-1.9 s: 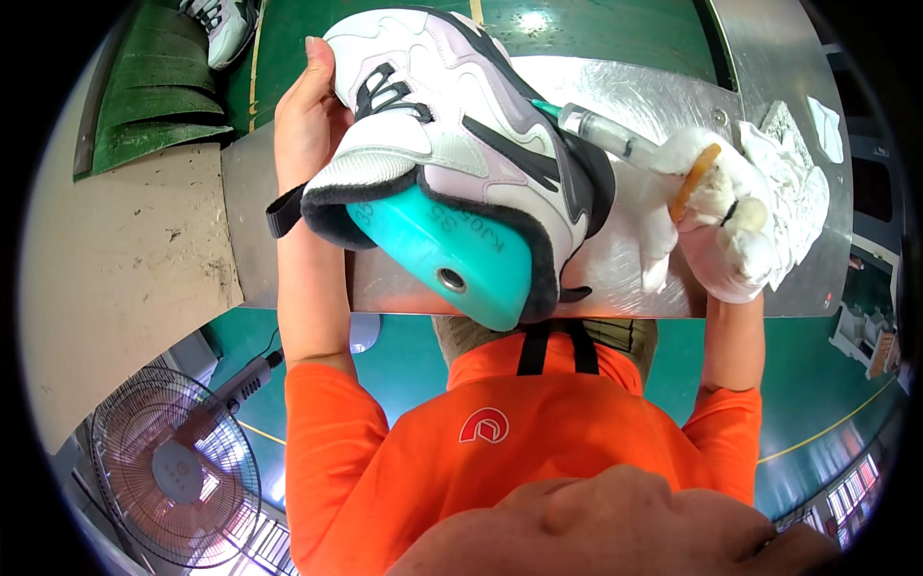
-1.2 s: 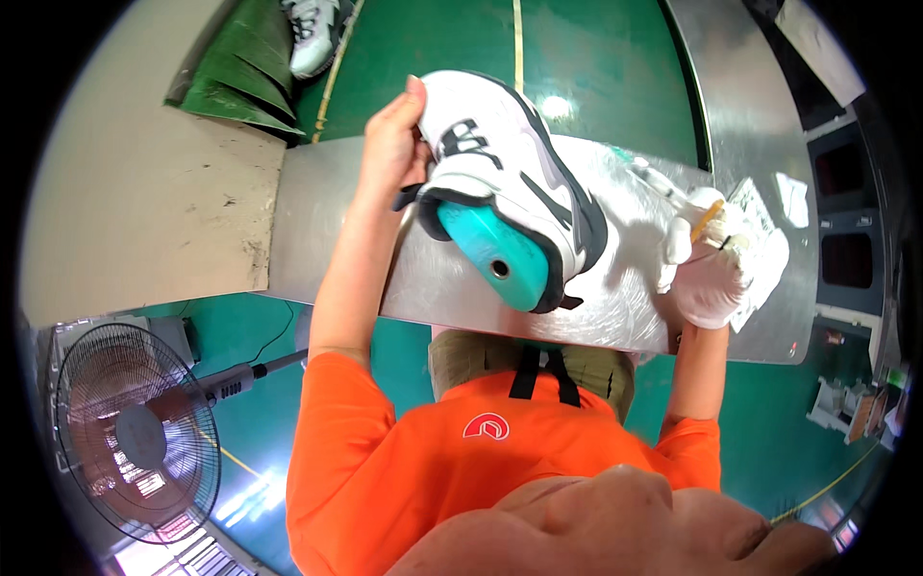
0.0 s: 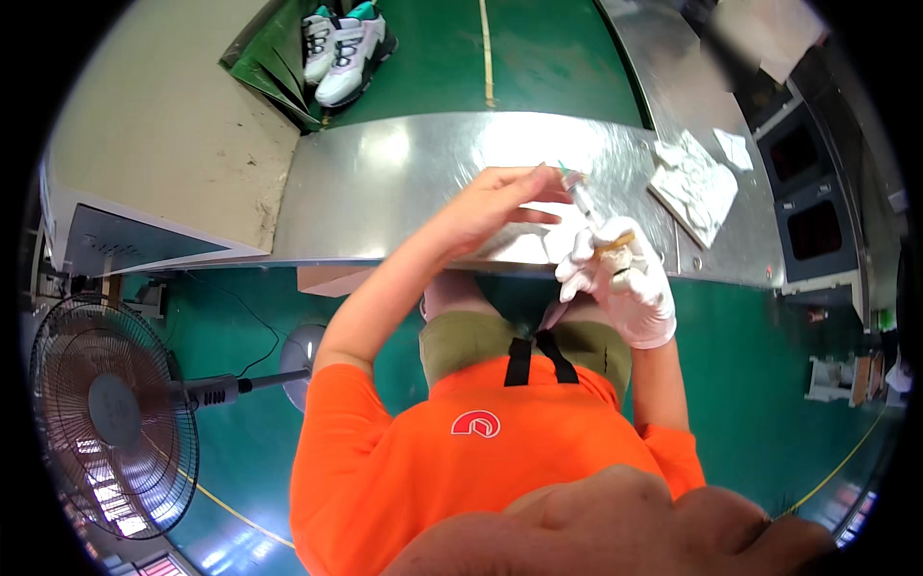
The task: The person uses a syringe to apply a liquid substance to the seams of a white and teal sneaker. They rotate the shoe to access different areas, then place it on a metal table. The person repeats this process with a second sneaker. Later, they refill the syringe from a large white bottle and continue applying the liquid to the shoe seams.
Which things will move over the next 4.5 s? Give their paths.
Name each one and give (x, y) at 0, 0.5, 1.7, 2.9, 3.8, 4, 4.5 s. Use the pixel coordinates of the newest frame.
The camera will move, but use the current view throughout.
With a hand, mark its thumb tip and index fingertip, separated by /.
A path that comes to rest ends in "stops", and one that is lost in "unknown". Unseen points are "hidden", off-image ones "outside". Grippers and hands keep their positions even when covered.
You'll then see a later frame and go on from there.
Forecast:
white and lilac sneaker with teal last: hidden outside outside (487, 168) (478, 163) (480, 167) (492, 181)
clear syringe with padded plunger: (588, 210) (591, 147) (663, 195) (677, 190) (559, 154) (559, 156) (569, 159)
left hand: (544, 167)/(571, 180) (571, 106)/(589, 133) (575, 3)/outside (498, 263)/(513, 259) (521, 240)/(519, 231) stops
right hand: (627, 280)/(602, 238) (609, 156)/(598, 160) (627, 226)/(646, 203) (672, 212)/(669, 205) (640, 159)/(581, 163) (637, 157)/(582, 164) (642, 150)/(594, 165)

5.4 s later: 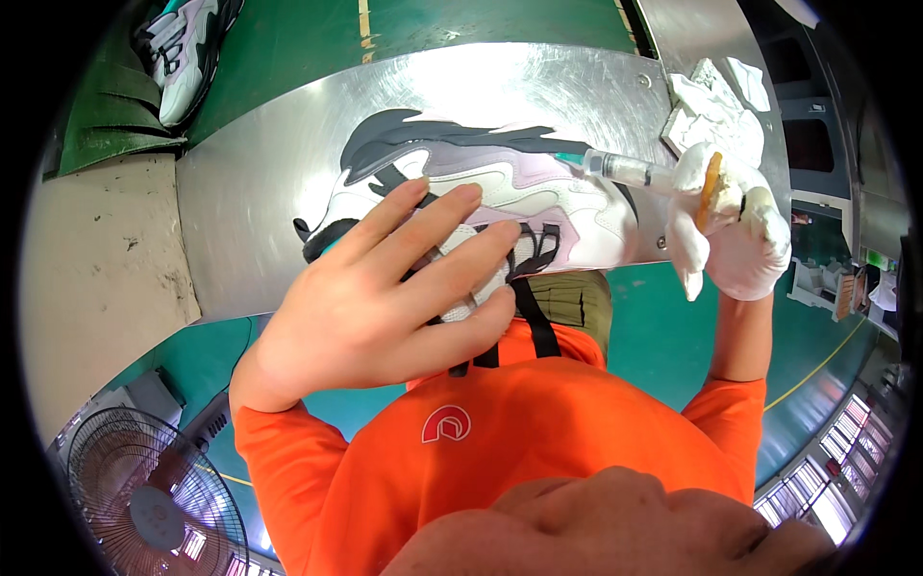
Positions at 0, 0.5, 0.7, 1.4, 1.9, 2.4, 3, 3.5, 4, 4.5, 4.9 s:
white and lilac sneaker with teal last: (476, 202) (498, 206) (498, 207) (500, 225) (503, 224) (528, 199) (536, 154) (482, 162) (418, 151) (354, 134) (544, 180)
clear syringe with padded plunger: (642, 174) (673, 198) (671, 205) (673, 248) (676, 262) (657, 257) (613, 246) (614, 243) (635, 113) (487, 78) (863, 161)
left hand: (456, 296)/(480, 292) (444, 302)/(464, 287) (443, 308)/(469, 294) (473, 321)/(501, 314) (475, 322)/(505, 312) (466, 306)/(510, 272) (458, 228)/(482, 133) (603, 173)/(594, 149) outside (232, 6)/outside (653, 169)/(670, 19)
right hand: (776, 212)/(679, 171) (770, 249)/(701, 212) (758, 255)/(700, 224) (731, 308)/(678, 251) (728, 326)/(676, 266) (640, 352)/(654, 286) (588, 340)/(612, 289) (591, 337)/(607, 278) (649, 347)/(637, 200) (577, 237)/(524, 122) (816, 280)/(855, 188)

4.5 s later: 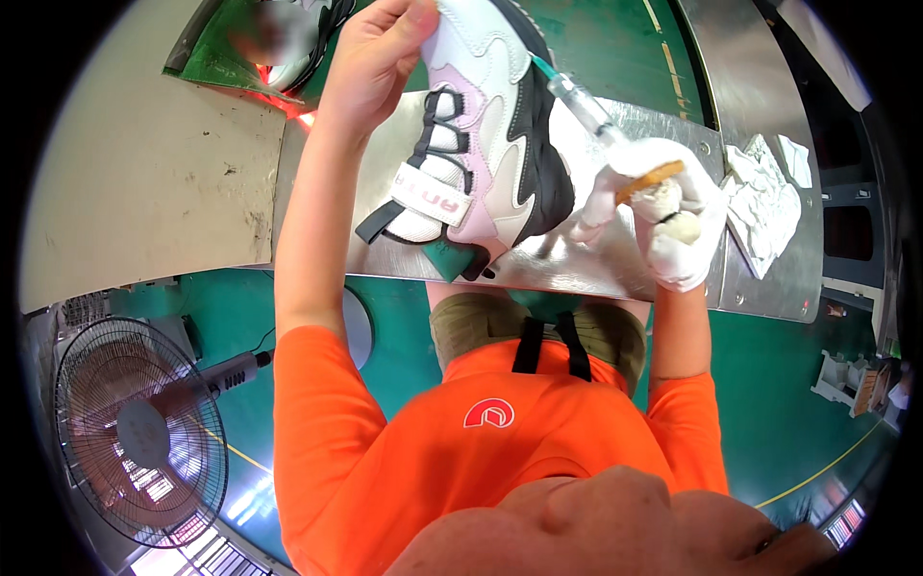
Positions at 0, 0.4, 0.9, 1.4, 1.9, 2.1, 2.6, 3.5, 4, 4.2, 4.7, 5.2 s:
white and lilac sneaker with teal last: (479, 137) (621, 204) (636, 282) (595, 95) (343, 7) outside stops
white and lilac sneaker with teal last: hidden hidden hidden hidden hidden hidden hidden hidden hidden outside (651, 60) (548, 184)
clear syringe with padded plunger: (594, 118) (852, 198) (861, 242) (821, 240) (737, 239) (741, 229) (751, 232) (769, 238) (757, 249) (763, 256) (768, 235) (751, 255)
left hand: (426, 4)/outside (693, 196)/(717, 96) (724, 278)/(789, 179) (602, 2)/outside (330, 32)/(312, 54) (319, 27)/(278, 44) outside (521, 40)/(516, 30) outside outside (550, 84)/(594, 75) (490, 244)/(502, 240)
right hand: (637, 241)/(613, 153) (816, 297)/(848, 223) (761, 305)/(833, 260) (742, 278)/(795, 254) (702, 242)/(739, 230) (699, 239)/(735, 226) (704, 237)/(737, 225) (715, 260)/(748, 244) (714, 281)/(744, 259) (716, 284)/(747, 265) (727, 257)/(757, 239) (775, 303)/(752, 262)

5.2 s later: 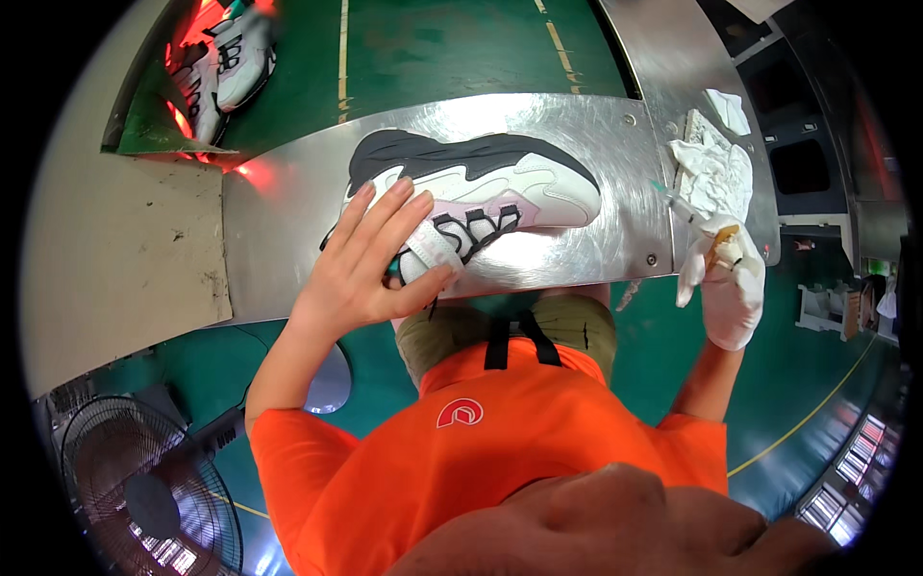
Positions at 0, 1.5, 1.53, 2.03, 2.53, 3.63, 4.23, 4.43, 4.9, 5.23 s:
white and lilac sneaker with teal last: (469, 194) (474, 205) (473, 205) (480, 203) (498, 182) (507, 118) (521, 132) (477, 149) (425, 148) (421, 161)
clear syringe with padded plunger: (695, 217) (638, 199) (638, 200) (646, 213) (632, 216) (590, 195) (644, 98) (581, 71) (507, 67) (497, 93)
left hand: (430, 262)/(439, 257) (432, 279)/(446, 258) (431, 279)/(445, 259) (435, 281)/(452, 260) (439, 261)/(458, 230) (562, 120)/(558, 120) (510, 38)/(523, 9) (428, 33)/(446, 2) (325, 43)/(359, 37) (316, 62)/(353, 66)
right hand: (729, 259)/(698, 224) (717, 255)/(647, 222) (716, 256)/(646, 223) (712, 281)/(655, 234) (639, 318)/(638, 245) (573, 274)/(586, 218) (686, 250)/(682, 152) (653, 211)/(612, 111) (574, 142)/(522, 89) (565, 147)/(511, 108)

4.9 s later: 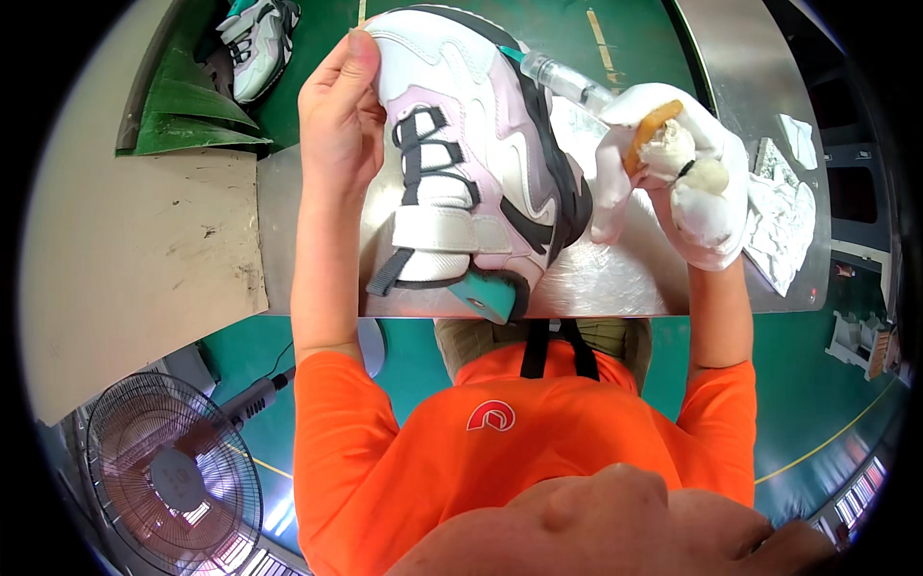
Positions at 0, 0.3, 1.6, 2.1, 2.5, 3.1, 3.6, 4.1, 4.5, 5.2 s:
white and lilac sneaker with teal last: (476, 161) (470, 166) (459, 94) (314, 3) (303, 13) stops
clear syringe with padded plunger: (580, 89) (563, 112) (718, 138) (718, 316) (573, 278) (547, 181) (660, 250) (698, 256) (618, 404) (611, 409)
large white plastic bottle: hidden hidden hidden hidden hidden hidden hidden hidden (438, 241) (423, 216)
left hand: (354, 38)/(397, 26) (349, 53)/(392, 55) (346, 12)/(371, 22) (318, 33)/(309, 46) (516, 219)/(573, 212) (503, 86)/(520, 121) (700, 196)/(669, 160) (546, 316)/(574, 300) (412, 282)/(413, 262) (421, 209)/(402, 203)
right hand: (649, 195)/(596, 120) (636, 190)/(579, 132) (721, 220)/(725, 159) (700, 341)/(713, 293) (652, 346)/(607, 299) (548, 225)/(549, 222) (623, 253)/(632, 249) (652, 269)/(683, 265) (595, 399)/(612, 399) (593, 399)/(608, 404)

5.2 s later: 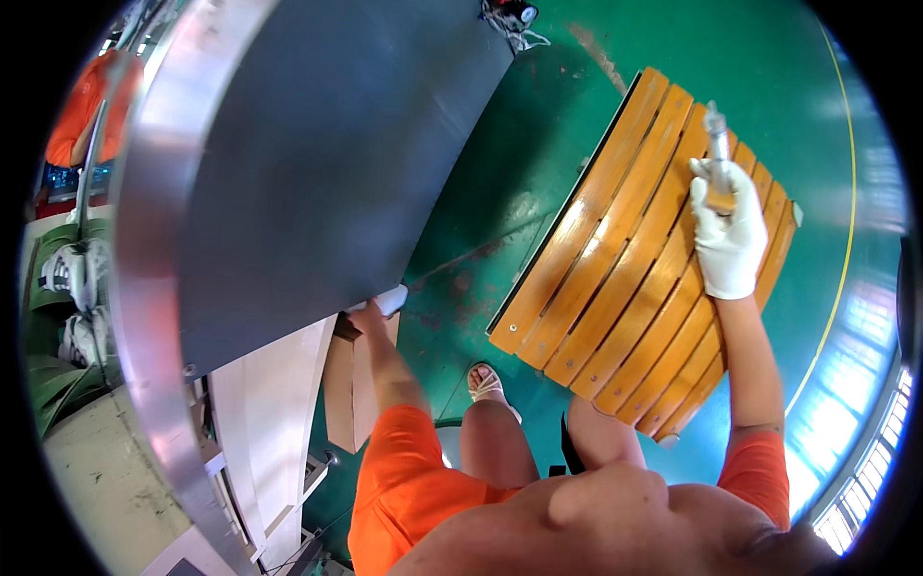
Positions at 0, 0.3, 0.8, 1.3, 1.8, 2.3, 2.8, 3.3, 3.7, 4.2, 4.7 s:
clear syringe with padded plunger: (718, 156) (667, 181) hidden hidden hidden hidden (314, 391) (312, 367) (361, 396) stops
large white plastic bottle: (384, 302) (436, 339) hidden hidden hidden hidden (101, 293) stops
left hand: (369, 298)/(357, 314) (420, 340)/(403, 336) unknown
right hand: (690, 181)/(707, 156) (679, 227)/(680, 186) unknown

